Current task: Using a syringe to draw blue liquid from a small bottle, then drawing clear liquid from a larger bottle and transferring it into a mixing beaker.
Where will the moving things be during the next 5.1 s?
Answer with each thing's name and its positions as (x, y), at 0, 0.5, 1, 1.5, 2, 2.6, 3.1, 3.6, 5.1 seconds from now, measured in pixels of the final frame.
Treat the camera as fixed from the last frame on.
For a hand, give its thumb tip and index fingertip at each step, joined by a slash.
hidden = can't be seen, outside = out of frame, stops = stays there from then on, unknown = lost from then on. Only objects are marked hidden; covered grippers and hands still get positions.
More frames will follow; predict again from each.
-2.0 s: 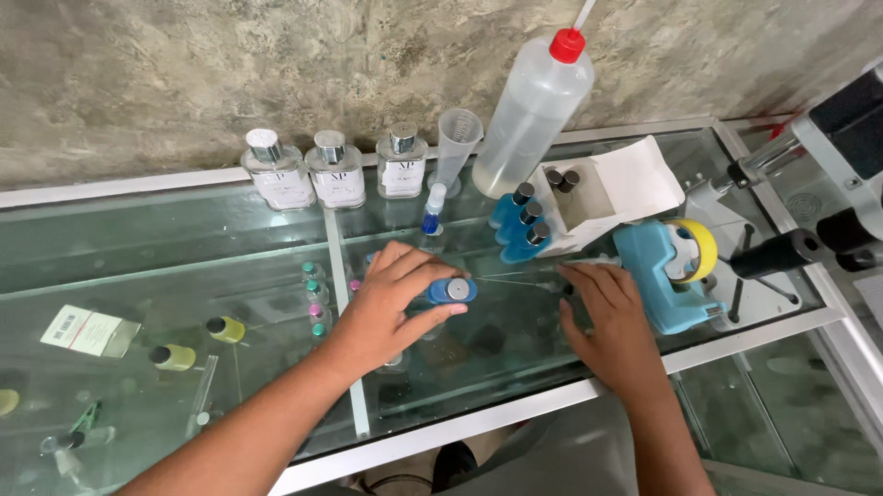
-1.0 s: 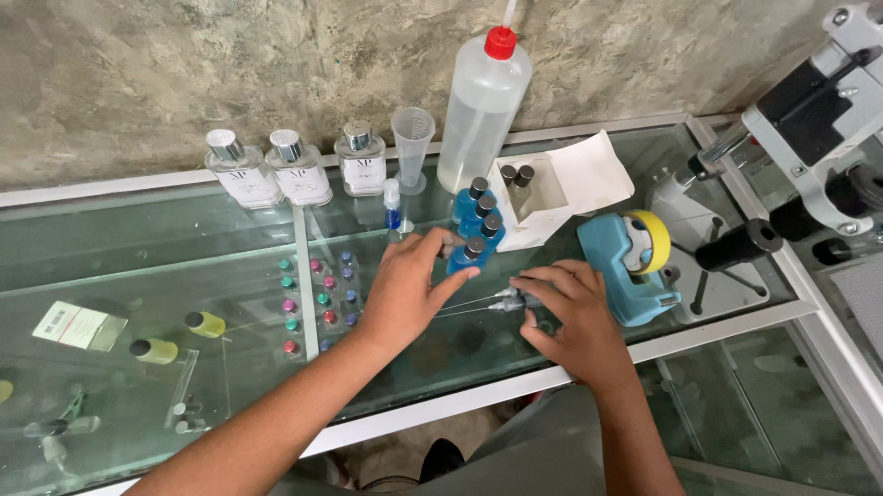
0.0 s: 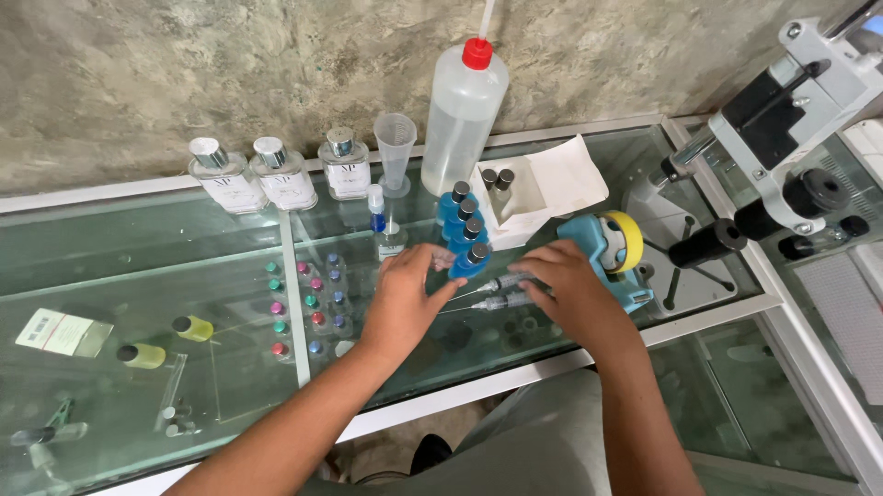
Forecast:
clear syringe with long needle: (508, 281) (508, 291) (401, 302) (380, 308) (391, 308) (389, 296) (397, 299) stops
clear glass perfume bottle with white label: (228, 183) (228, 183) (228, 183) (228, 183) (228, 183) (222, 186) (264, 272) (276, 266) (281, 269)
silver spray cap with dip tube: (207, 153) (207, 153) (207, 153) (207, 153) (207, 153) (207, 153) (259, 250) stops
left hand: (459, 283)/(450, 264) (378, 251)/(399, 250) (371, 283)/(406, 283) (333, 283)/(373, 303) (368, 293)/(401, 292) (236, 199)/(187, 142) (272, 291)/(258, 252) (276, 254)/(283, 222) (249, 261)/(277, 228)
right hand: (526, 285)/(513, 272) (510, 307)/(498, 285) (415, 332)/(400, 324) (407, 338)/(400, 358) (410, 343)/(399, 350) (387, 320)/(387, 308) (266, 300)/(275, 223) (291, 287)/(283, 247) (287, 290)/(298, 257)

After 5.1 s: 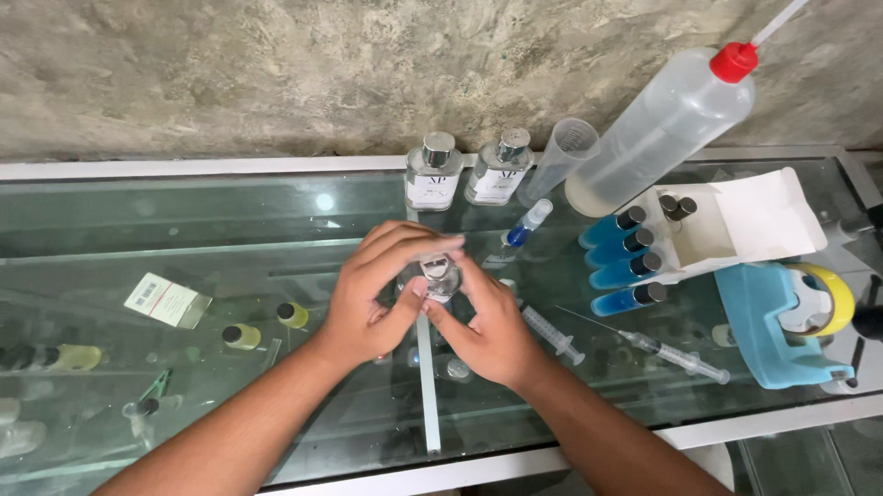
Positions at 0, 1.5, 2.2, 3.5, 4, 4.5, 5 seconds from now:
clear syringe with long needle: (546, 331) (527, 323) (621, 304) (543, 195) (515, 214) (511, 217) (531, 211)
clear glass perfume bottle with white label: (432, 280) (426, 288) (426, 288) (476, 293) (475, 295) (475, 300) (478, 303)
silver spray cap with dip tube: (435, 263) (321, 168) (367, 191) stops
left hand: (423, 276)/(457, 241) (332, 175)/(317, 142) (318, 223)/(294, 185) (489, 324)/(481, 279) (496, 326)/(485, 285) (494, 326)/(482, 286) (499, 335)/(485, 289)
right hand: (427, 301)/(442, 265) (526, 349)/(525, 308) (605, 308)/(637, 284) (566, 171)/(522, 176) (532, 179)/(513, 174) (533, 170)/(505, 155) (572, 157)/(528, 129)

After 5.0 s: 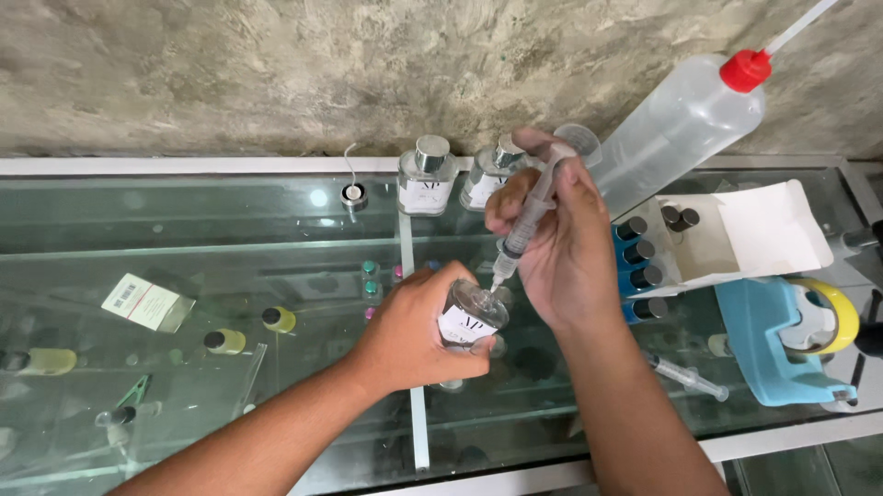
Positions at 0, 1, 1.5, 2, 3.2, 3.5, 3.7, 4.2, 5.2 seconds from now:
clear syringe with long needle: (526, 225) (522, 250) (523, 246) (526, 245) (827, 269) (710, 377) (551, 413) (509, 395) (509, 395)
clear glass perfume bottle with white label: (469, 316) (473, 316) (474, 316) (475, 314) (475, 321) (461, 293) (456, 285) (423, 243) (398, 232)
clear plastic measuring beaker: (575, 145) (575, 145) (575, 145) (575, 145) (575, 145) (575, 145) (575, 145) (575, 145) (582, 224)
left hand: (489, 352)/(476, 302) (494, 351)/(482, 303) (495, 349)/(483, 299) (496, 347)/(485, 300) (488, 358)/(478, 312) (486, 320)/(465, 281) (480, 309)/(457, 266) (457, 261)/(427, 221) (425, 246)/(377, 192)
right hand: (571, 169)/(524, 136) (570, 187)/(553, 195) (573, 179)/(552, 185) (577, 176)/(553, 174) outside/(823, 222) (687, 356)/(645, 330) (533, 408)/(500, 380) (508, 413)/(477, 402) (658, 243)/(660, 217)

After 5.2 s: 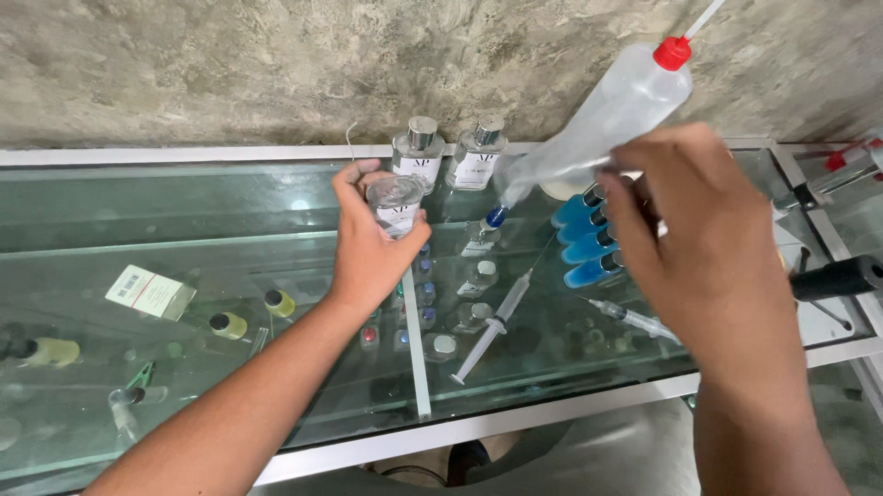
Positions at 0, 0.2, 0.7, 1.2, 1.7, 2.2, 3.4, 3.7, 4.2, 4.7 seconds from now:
clear syringe with long needle: (501, 317) (501, 317) (501, 317) (635, 255) (556, 162) (531, 201) (525, 198) (525, 195) (524, 197) (522, 204)
clear plastic measuring beaker: (552, 168) (486, 256) (456, 254) (455, 254) (461, 283) (466, 292) stops
left hand: (420, 217)/(377, 169) (423, 249)/(386, 206) (469, 275)/(469, 240) (462, 280)/(471, 246) (484, 302)/(488, 274) (486, 308)/(482, 282) (488, 312)/(482, 287) stops
right hand: (611, 183)/(612, 163) (515, 276)/(513, 263) (537, 303)/(509, 282) (625, 268)/(610, 254) (567, 133)/(624, 78) (547, 170)/(585, 125) (555, 167)/(566, 134) (556, 165)/(563, 132) (557, 161)/(554, 146) (566, 157)/(546, 163)

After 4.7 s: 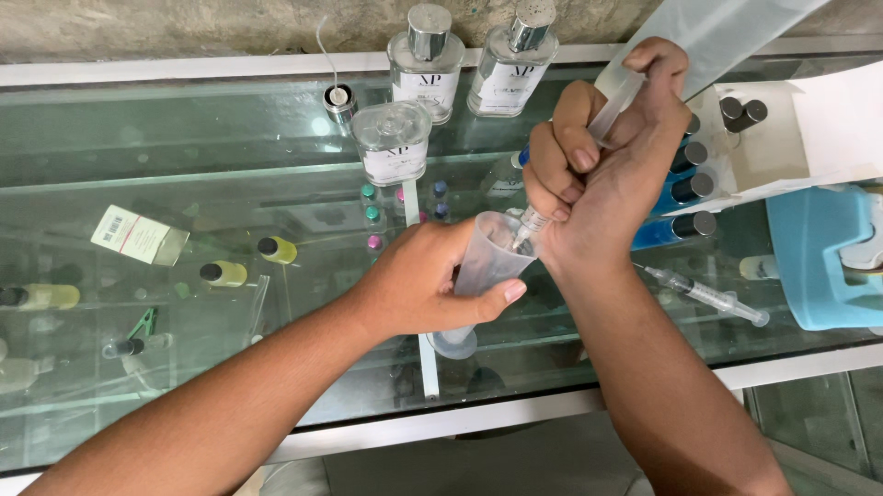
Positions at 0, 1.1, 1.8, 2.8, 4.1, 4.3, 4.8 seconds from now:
clear syringe with long needle: (574, 158) outside (715, 353) (855, 244) (742, 299) (741, 297) (736, 272)
clear glass perfume bottle with white label: (392, 143) (392, 143) (392, 143) (478, 336) (536, 367) (538, 365) (531, 357)
clear plastic measuring beaker: (487, 266) (537, 214) (563, 210) stops
left hand: (513, 290)/(508, 248) (531, 250)/(521, 195) (385, 202)/(358, 167) (483, 361)/(503, 288) (555, 399)/(571, 308) (559, 400)/(572, 306) (550, 393)/(558, 294)
right hand: (659, 70)/(621, 81) outside (803, 368)/(838, 333) outside (882, 224)/(820, 229) outside/(852, 217) outside/(838, 183)

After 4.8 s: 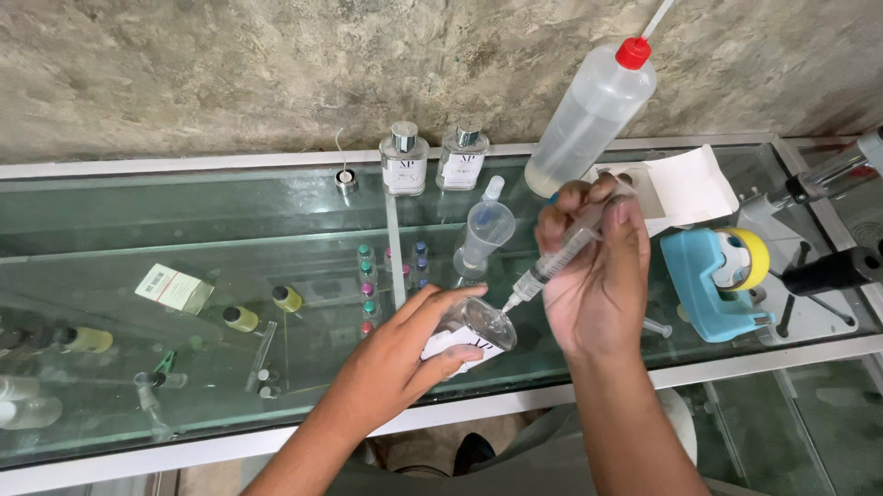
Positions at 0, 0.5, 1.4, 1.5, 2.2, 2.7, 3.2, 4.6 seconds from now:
clear syringe with long needle: (563, 252) (560, 247) (553, 239) (555, 235) (651, 140) (569, 160) (581, 168) (653, 197)
clear glass perfume bottle with white label: (469, 336) (476, 337) (474, 336) (468, 336) (348, 207) (356, 216) (364, 220) (421, 274)
left hand: (477, 348)/(484, 291) (483, 349)/(490, 290) (482, 350)/(487, 293) (476, 350)/(480, 292) (350, 215)/(335, 181) (356, 222)/(344, 188) (363, 226)/(353, 192) (411, 269)/(433, 233)
right hand: (617, 204)/(597, 201) (622, 187)/(599, 199) (615, 170)/(575, 191) (640, 168)/(592, 178) (774, 106)/(648, 108) (622, 117)/(581, 123) (627, 134)/(609, 119) (758, 173)/(736, 163)

